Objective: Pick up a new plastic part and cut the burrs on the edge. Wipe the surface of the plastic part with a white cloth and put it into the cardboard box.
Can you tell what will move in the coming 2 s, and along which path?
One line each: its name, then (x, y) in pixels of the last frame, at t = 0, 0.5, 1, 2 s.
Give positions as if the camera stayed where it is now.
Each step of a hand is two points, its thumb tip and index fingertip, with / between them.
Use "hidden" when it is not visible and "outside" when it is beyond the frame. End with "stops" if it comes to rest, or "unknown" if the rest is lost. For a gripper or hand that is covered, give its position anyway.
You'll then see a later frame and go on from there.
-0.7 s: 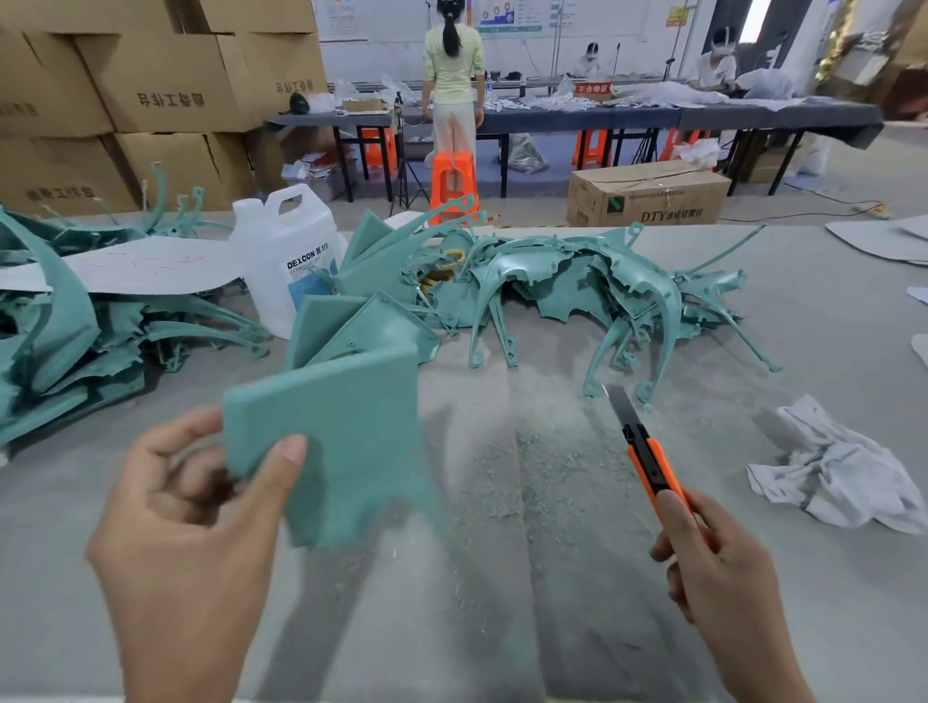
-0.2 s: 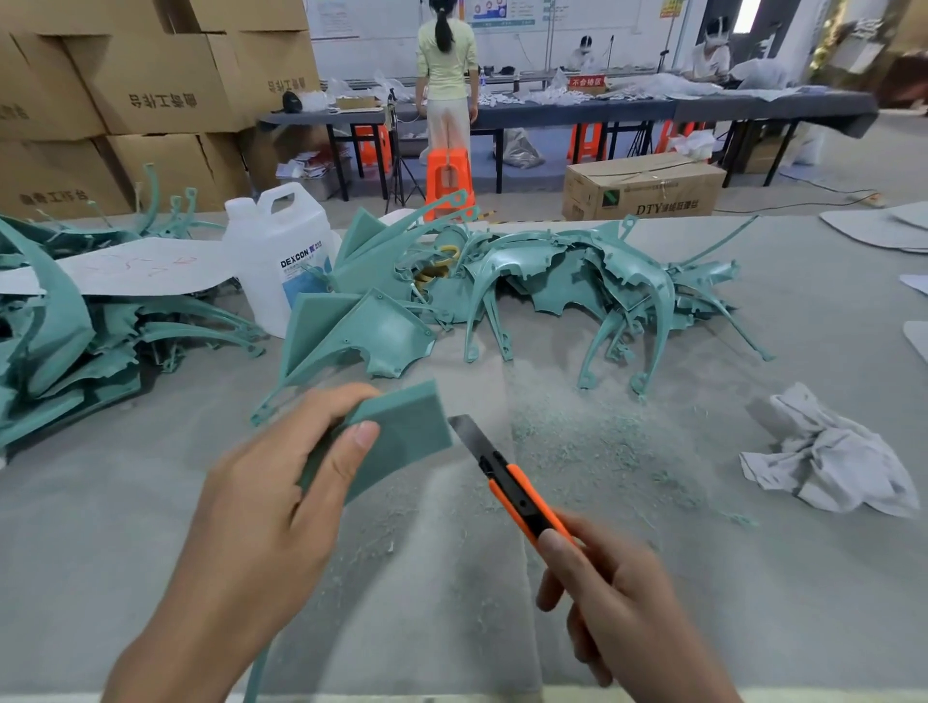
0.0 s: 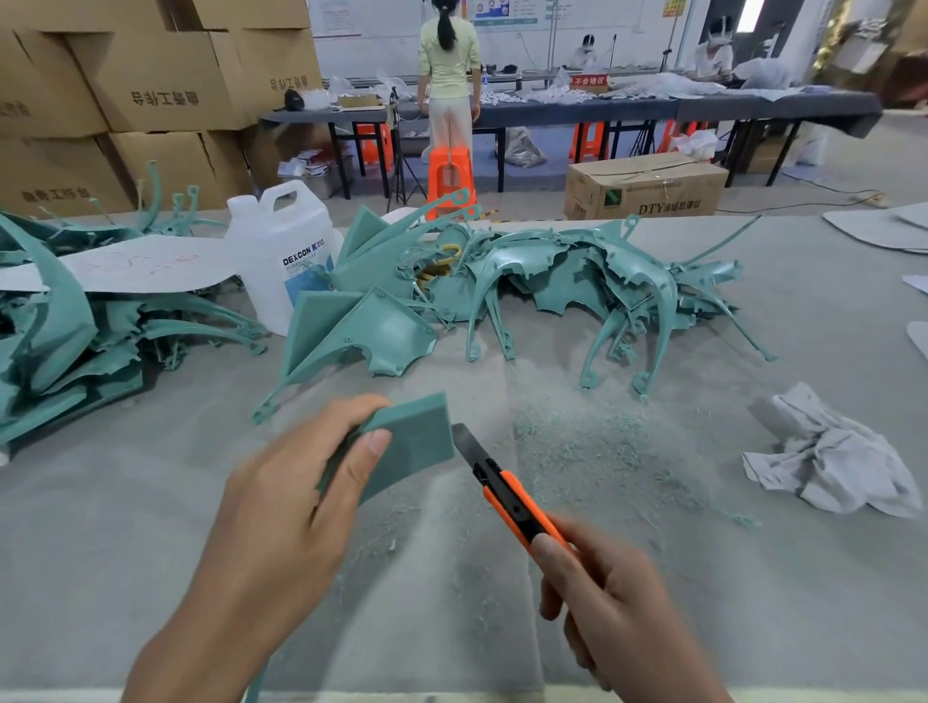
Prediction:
teal plastic part: (397, 446) (390, 453) (351, 432) (496, 434)
orange and black utility knife: (519, 507) (608, 483) (640, 503) (661, 515)
crumpled white cloth: (835, 457) (835, 457) (835, 457) (405, 420)
left hand: (381, 441)/(392, 414) (370, 456)/(385, 434) (270, 394)/(282, 394) (455, 444)/(471, 403)
right hand: (539, 538)/(517, 516) (622, 496)/(611, 529) (656, 495)/(650, 495) (420, 484)/(396, 396)

